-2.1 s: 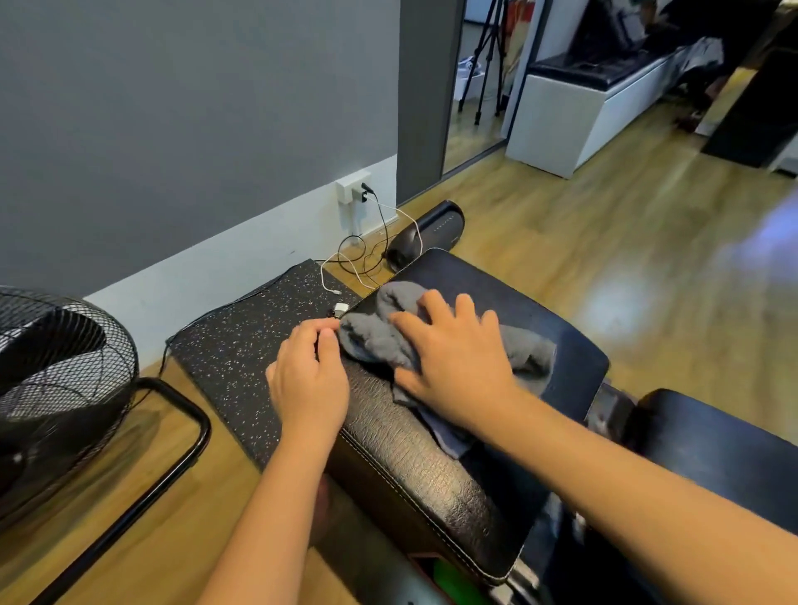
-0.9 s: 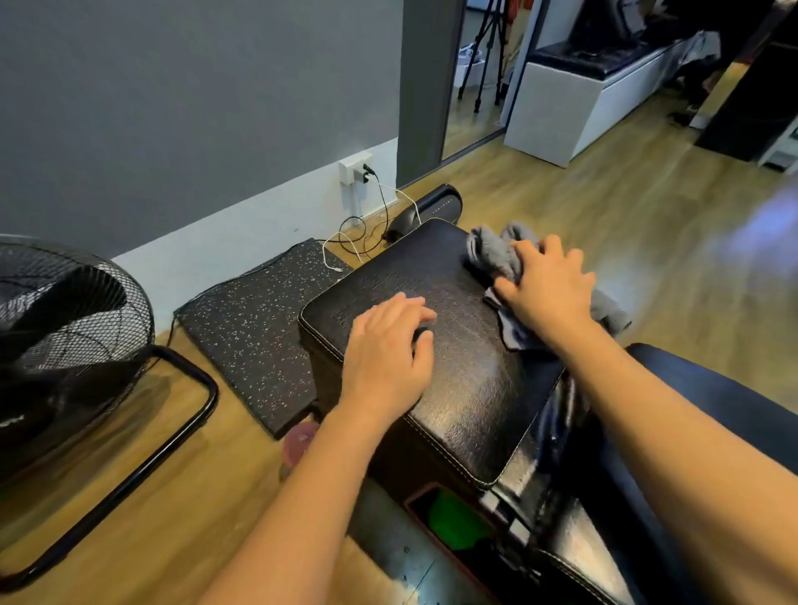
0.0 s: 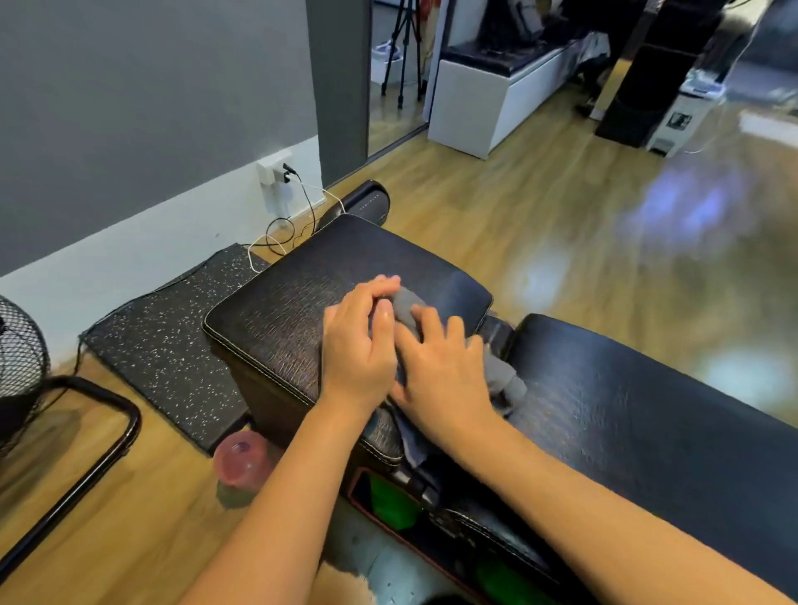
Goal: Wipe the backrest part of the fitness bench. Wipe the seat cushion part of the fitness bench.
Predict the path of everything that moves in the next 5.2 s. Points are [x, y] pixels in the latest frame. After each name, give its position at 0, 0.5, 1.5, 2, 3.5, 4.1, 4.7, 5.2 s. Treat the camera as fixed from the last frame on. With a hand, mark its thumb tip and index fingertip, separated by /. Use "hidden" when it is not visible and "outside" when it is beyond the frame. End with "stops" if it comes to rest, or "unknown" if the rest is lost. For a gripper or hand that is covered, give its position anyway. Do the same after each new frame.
gray towel: [436, 362] [480, 295] [550, 397] [505, 369] [377, 250] [340, 311] [353, 363] [433, 295]
left hand: [379, 299]/[394, 284] [381, 326]/[396, 316] [489, 346]/[489, 329] [404, 299]/[409, 301] [247, 276]/[264, 283] [266, 275]/[277, 289] [249, 268]/[293, 276] [361, 287]/[379, 291]
right hand: [389, 372]/[401, 329] [463, 300]/[482, 276] [521, 414]/[522, 373] [497, 336]/[493, 331] [351, 261]/[371, 211] [331, 335]/[321, 274] [352, 416]/[332, 340] [417, 316]/[431, 264]

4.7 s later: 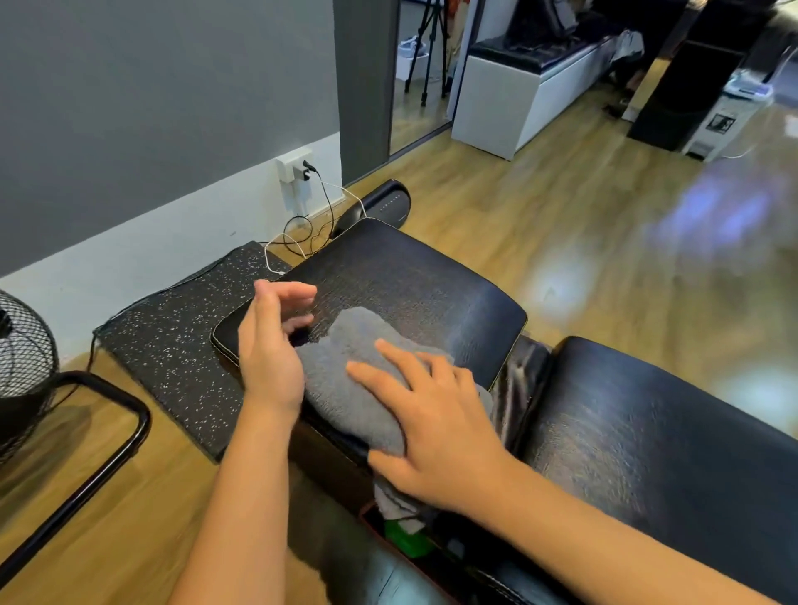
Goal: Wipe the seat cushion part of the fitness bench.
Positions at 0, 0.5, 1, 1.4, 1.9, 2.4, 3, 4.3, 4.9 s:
gray towel: [374, 393] [464, 313] [445, 354] [451, 382] [602, 404] [600, 421] [640, 552] [694, 439] outside
left hand: [261, 282]/[311, 290] [387, 307]/[406, 311] [355, 283]/[390, 296] [364, 297]/[395, 294] [486, 340]/[510, 343] [537, 393]/[546, 392] [511, 425]/[532, 436] [545, 445]/[529, 491] [545, 441]/[534, 472]
right hand: [371, 455]/[352, 365] [446, 336]/[463, 278] [437, 396]/[438, 319] [431, 425]/[436, 345] [609, 428]/[600, 339] [602, 448]/[574, 378] outside/[606, 507] [685, 458]/[678, 397] outside/[731, 595]

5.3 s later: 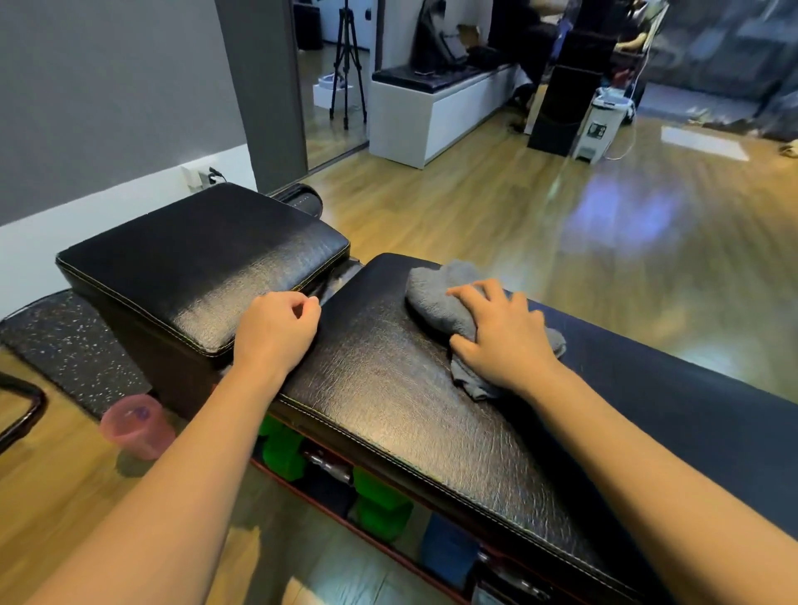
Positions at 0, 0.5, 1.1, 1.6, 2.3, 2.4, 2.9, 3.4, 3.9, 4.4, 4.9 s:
gray towel: [461, 318] [486, 364] [491, 446] [582, 354] [677, 371] [674, 380] [668, 472] [713, 488] outside outside outside
left hand: [310, 296]/[314, 321] [313, 298]/[313, 325] [453, 337]/[458, 336] [468, 367]/[469, 369] [559, 420]/[557, 407] [557, 420]/[555, 411] [523, 421]/[549, 416] [527, 428]/[549, 421] [538, 424]/[557, 414] [708, 501]/[694, 484] [772, 543]/[749, 529]
right hand: [451, 336]/[449, 293] [481, 390]/[477, 335] [471, 498]/[462, 416] [570, 368]/[578, 327] [664, 384]/[679, 346] [660, 394]/[673, 353] [676, 526]/[653, 443] [698, 533]/[694, 457] outside outside/[784, 536] outside

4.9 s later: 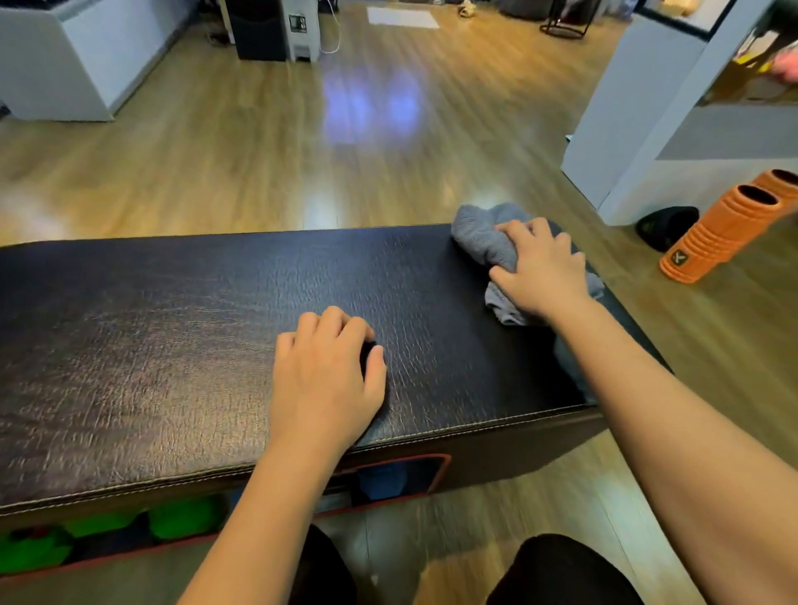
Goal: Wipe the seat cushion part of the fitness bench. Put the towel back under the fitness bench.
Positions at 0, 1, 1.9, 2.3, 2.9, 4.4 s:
gray towel: [505, 252] [567, 309] [449, 297] [429, 398] [468, 343] [234, 292]
left hand: [375, 349]/[364, 348] [501, 357]/[490, 351] [410, 321]/[396, 300] [427, 367]/[421, 411] [489, 286]/[431, 332] [168, 301]/[172, 289]
right hand: [495, 268]/[502, 231] [549, 323]/[565, 279] [425, 335]/[429, 283] [420, 413]/[422, 361] [445, 344]/[449, 305] [223, 341]/[234, 282]

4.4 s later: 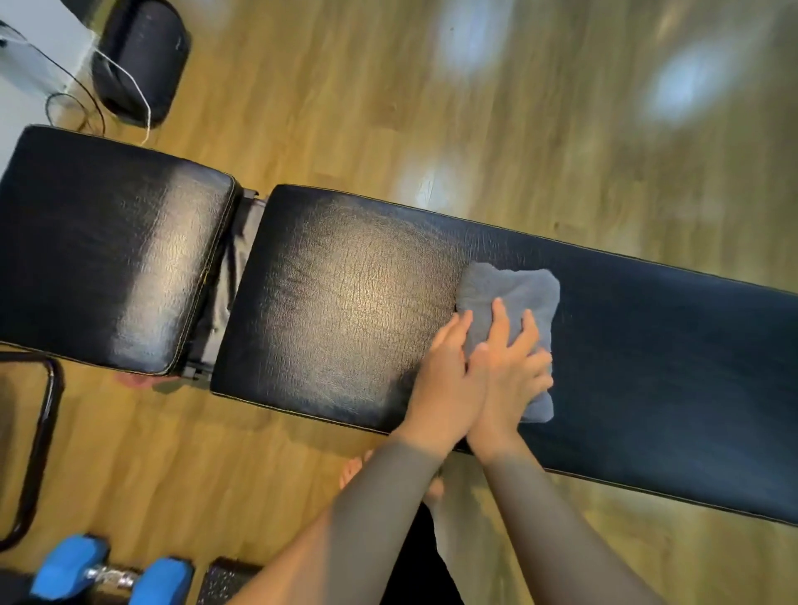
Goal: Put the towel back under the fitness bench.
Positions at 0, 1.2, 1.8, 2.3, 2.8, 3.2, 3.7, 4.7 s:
gray towel: [511, 331] [120, 205] outside [159, 267] [345, 262] [480, 272] [622, 301] outside
left hand: [478, 344]/[466, 311] [84, 204]/[78, 175] outside [121, 293]/[86, 261] [313, 275]/[313, 238] [455, 282]/[447, 237] [608, 308]/[605, 262] outside
right hand: [479, 348]/[505, 308] [66, 204]/[110, 178] outside [139, 302]/[151, 268] [318, 286]/[320, 243] [447, 297]/[452, 246] [599, 326]/[598, 286] [794, 438]/outside

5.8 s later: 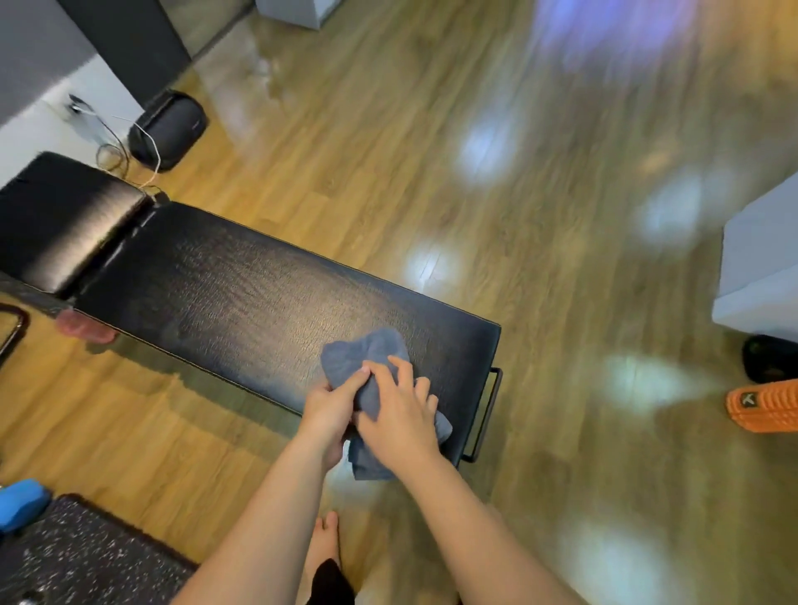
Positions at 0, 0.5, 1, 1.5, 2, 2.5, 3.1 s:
gray towel: [374, 389] [460, 424] [618, 527] [736, 387] [568, 386] [492, 427] [492, 422]
left hand: [367, 372]/[367, 376] [433, 417]/[401, 397] [594, 519]/[434, 533] [700, 435]/[688, 445] [574, 400]/[564, 396] [485, 463]/[484, 472] [503, 434]/[481, 425]
right hand: [360, 412]/[366, 366] [458, 395]/[453, 365] [671, 451]/[738, 429] [773, 356]/[691, 316] [600, 393]/[578, 369] [512, 438]/[487, 418] [495, 431]/[477, 419]

